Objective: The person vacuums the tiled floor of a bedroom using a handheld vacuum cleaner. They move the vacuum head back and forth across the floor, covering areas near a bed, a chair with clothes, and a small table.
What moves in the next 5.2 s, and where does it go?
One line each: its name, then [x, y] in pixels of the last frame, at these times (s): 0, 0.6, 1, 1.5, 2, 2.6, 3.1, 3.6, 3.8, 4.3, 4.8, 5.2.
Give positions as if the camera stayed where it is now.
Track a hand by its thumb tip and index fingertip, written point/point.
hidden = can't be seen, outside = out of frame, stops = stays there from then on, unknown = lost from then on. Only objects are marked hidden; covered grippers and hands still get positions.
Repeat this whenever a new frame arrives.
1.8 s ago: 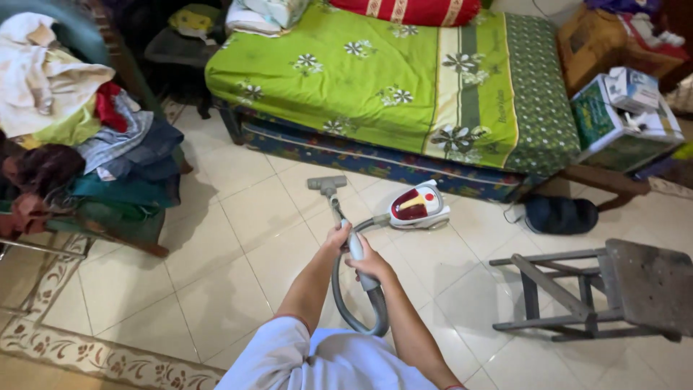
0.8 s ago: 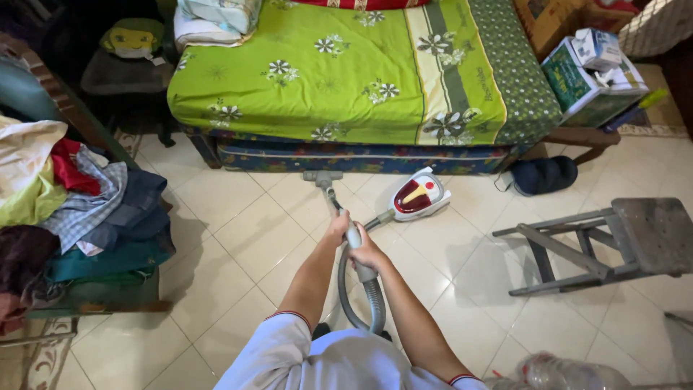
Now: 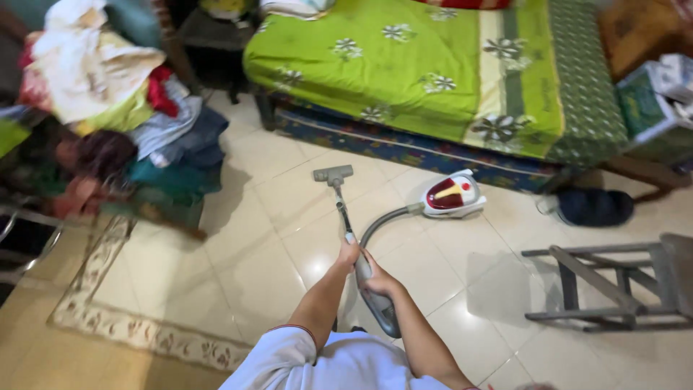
grey vacuum cleaner wand with floor head: [348, 225] [314, 248] [289, 215] [267, 180] [269, 146] [271, 168] [280, 204] [321, 230] [335, 235] [334, 199] [318, 165] [331, 186]
left hand: [357, 234]/[349, 233] [323, 248]/[312, 248] [298, 215]/[290, 216] [275, 179]/[266, 183] [284, 145]/[265, 146] [284, 167]/[275, 171] [298, 208]/[285, 209] [337, 235]/[327, 232] [351, 241]/[342, 237] [352, 210]/[348, 213] [336, 175]/[331, 176] [346, 198]/[341, 198]
right hand: [352, 290]/[357, 248] [343, 311]/[332, 267] [312, 268]/[305, 229] [286, 226]/[281, 194] [289, 179]/[285, 154] [290, 208]/[286, 178] [292, 258]/[296, 222] [313, 290]/[328, 252] [322, 292]/[341, 258] [318, 222]/[334, 214] [296, 178]/[313, 173] [316, 214]/[335, 207]

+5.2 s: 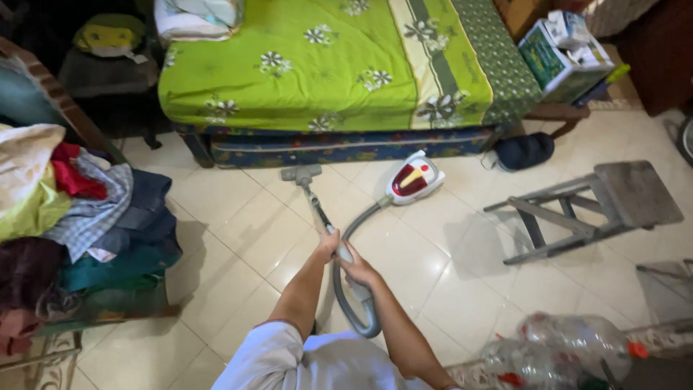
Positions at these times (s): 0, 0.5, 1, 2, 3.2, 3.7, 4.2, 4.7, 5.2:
grey vacuum cleaner wand with floor head: [326, 221] [377, 250] [390, 235] [374, 217] [290, 234] [261, 214] [306, 240] [377, 264] [392, 240]
left hand: [342, 226]/[333, 226] [392, 257]/[376, 250] [402, 240]/[386, 236] [377, 219]/[365, 220] [297, 234]/[291, 238] [270, 211]/[263, 214] [323, 234]/[309, 238] [397, 264]/[384, 267] [408, 238]/[395, 244]
right hand: [330, 259]/[342, 243] [385, 298]/[393, 273] [396, 287]/[403, 252] [385, 265]/[382, 231] [332, 280]/[311, 248] [295, 256]/[282, 227] [343, 287]/[328, 252] [408, 322]/[402, 285] [411, 290]/[415, 256]

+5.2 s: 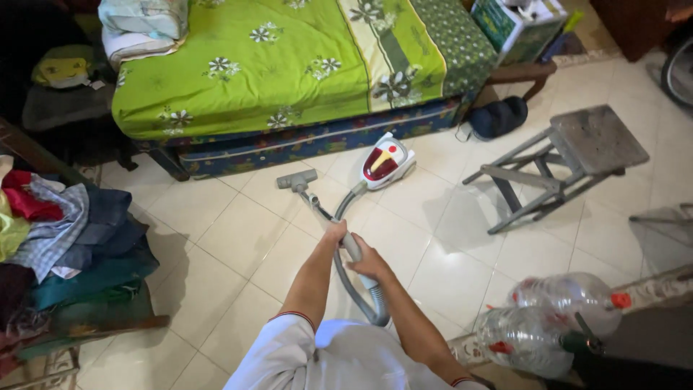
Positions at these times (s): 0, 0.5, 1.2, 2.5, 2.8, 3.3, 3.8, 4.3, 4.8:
grey vacuum cleaner wand with floor head: [329, 219] [295, 198] [310, 204] [338, 178] [338, 172] [340, 185] [319, 230] [268, 244] [213, 225]
left hand: [351, 216]/[343, 224] [312, 200]/[306, 204] [326, 204]/[321, 209] [356, 183]/[345, 187] [358, 179]/[346, 182] [347, 186]/[341, 191] [321, 227]/[313, 231] [275, 237]/[269, 244] [225, 215]/[223, 225]
right hand: [341, 263]/[347, 230] [300, 244]/[305, 212] [326, 250]/[325, 218] [353, 223]/[354, 192] [355, 214]/[357, 186] [362, 232]/[354, 198] [365, 265]/[342, 239] [322, 268]/[292, 245] [258, 248]/[232, 225]

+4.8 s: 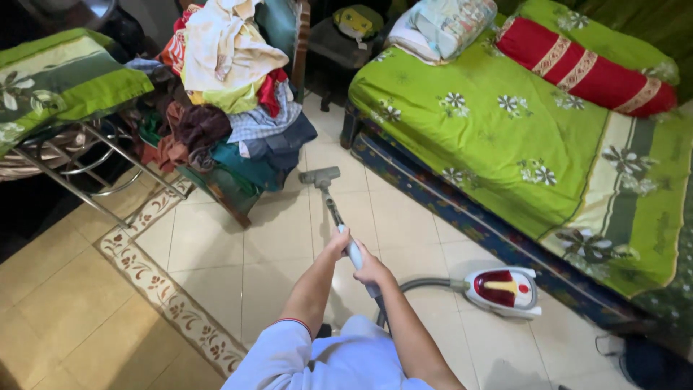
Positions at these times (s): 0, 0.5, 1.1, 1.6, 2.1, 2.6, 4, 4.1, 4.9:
grey vacuum cleaner wand with floor head: [339, 222] [343, 169] [355, 157] [362, 206] [364, 236] [385, 265] [263, 308] [255, 305] [171, 253]
left hand: [352, 221]/[342, 223] [350, 173]/[343, 178] [363, 158]/[350, 166] [369, 206]/[355, 211] [369, 232]/[361, 237] [389, 257]/[378, 263] [269, 298]/[261, 306] [264, 296]/[256, 304] [186, 248]/[181, 256]
right hand: [352, 276]/[352, 239] [359, 209]/[357, 180] [379, 194]/[373, 165] [385, 256]/[378, 220] [397, 291]/[380, 252] [441, 308]/[410, 277] [326, 337]/[288, 311] [320, 335]/[281, 309] [232, 270]/[198, 251]

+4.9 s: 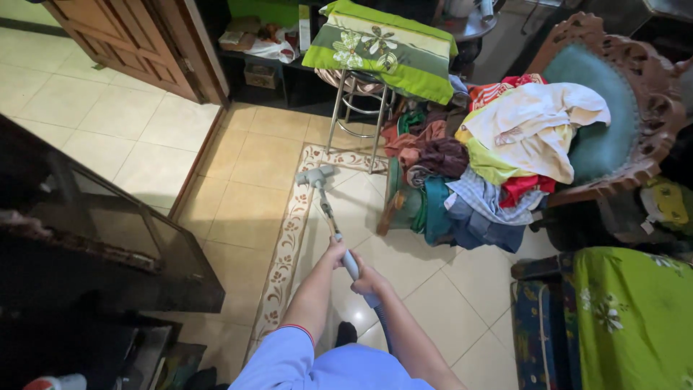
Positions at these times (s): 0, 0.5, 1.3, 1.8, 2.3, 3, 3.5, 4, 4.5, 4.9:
grey vacuum cleaner wand with floor head: [334, 227] [332, 221] [318, 305] [321, 288] [339, 236] [340, 247] [318, 312] [319, 359] outside outside
left hand: [343, 233]/[334, 231] [341, 225]/[331, 223] [328, 315]/[320, 303] [334, 293]/[323, 283] [350, 246]/[338, 239] [352, 255]/[339, 247] [333, 321]/[321, 307] [341, 364]/[326, 343] outside outside
right hand: [349, 291]/[348, 249] [347, 278]/[346, 241] [309, 385]/[325, 336] [311, 367]/[327, 316] [336, 301]/[346, 261] [338, 315]/[348, 273] outside/[323, 345] outside outside outside

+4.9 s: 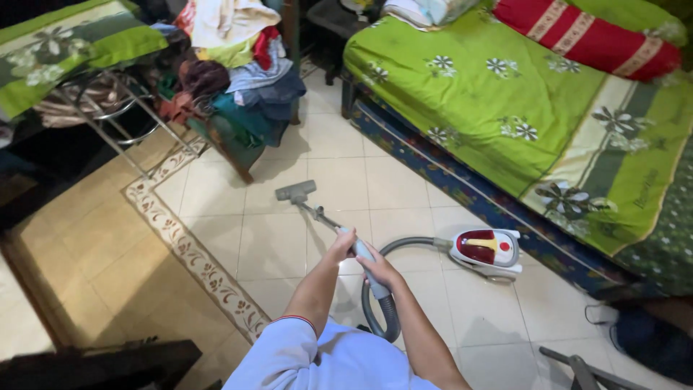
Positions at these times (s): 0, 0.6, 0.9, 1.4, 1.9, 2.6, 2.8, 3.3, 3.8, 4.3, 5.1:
grey vacuum cleaner wand with floor head: [337, 227] [334, 179] [321, 154] [321, 125] [329, 84] [323, 89] [318, 102] [301, 140] [312, 162] [310, 144] [308, 122]
left hand: [357, 225]/[337, 227] [351, 182]/[336, 182] [332, 157]/[326, 161] [332, 129]/[326, 134] [340, 86]/[330, 91] [338, 94]/[326, 103] [332, 106]/[322, 112] [316, 157]/[305, 146] [322, 182]/[320, 173] [322, 163]/[319, 160] [314, 140]/[316, 134]
right hand: [351, 257]/[359, 241] [332, 202]/[345, 192] [314, 171]/[328, 164] [318, 138]/[329, 136] [330, 94]/[339, 92] [323, 98]/[332, 97] [315, 113]/[326, 112] [289, 152]/[304, 150] [292, 177]/[309, 177] [284, 149]/[303, 154] [282, 125]/[301, 131]

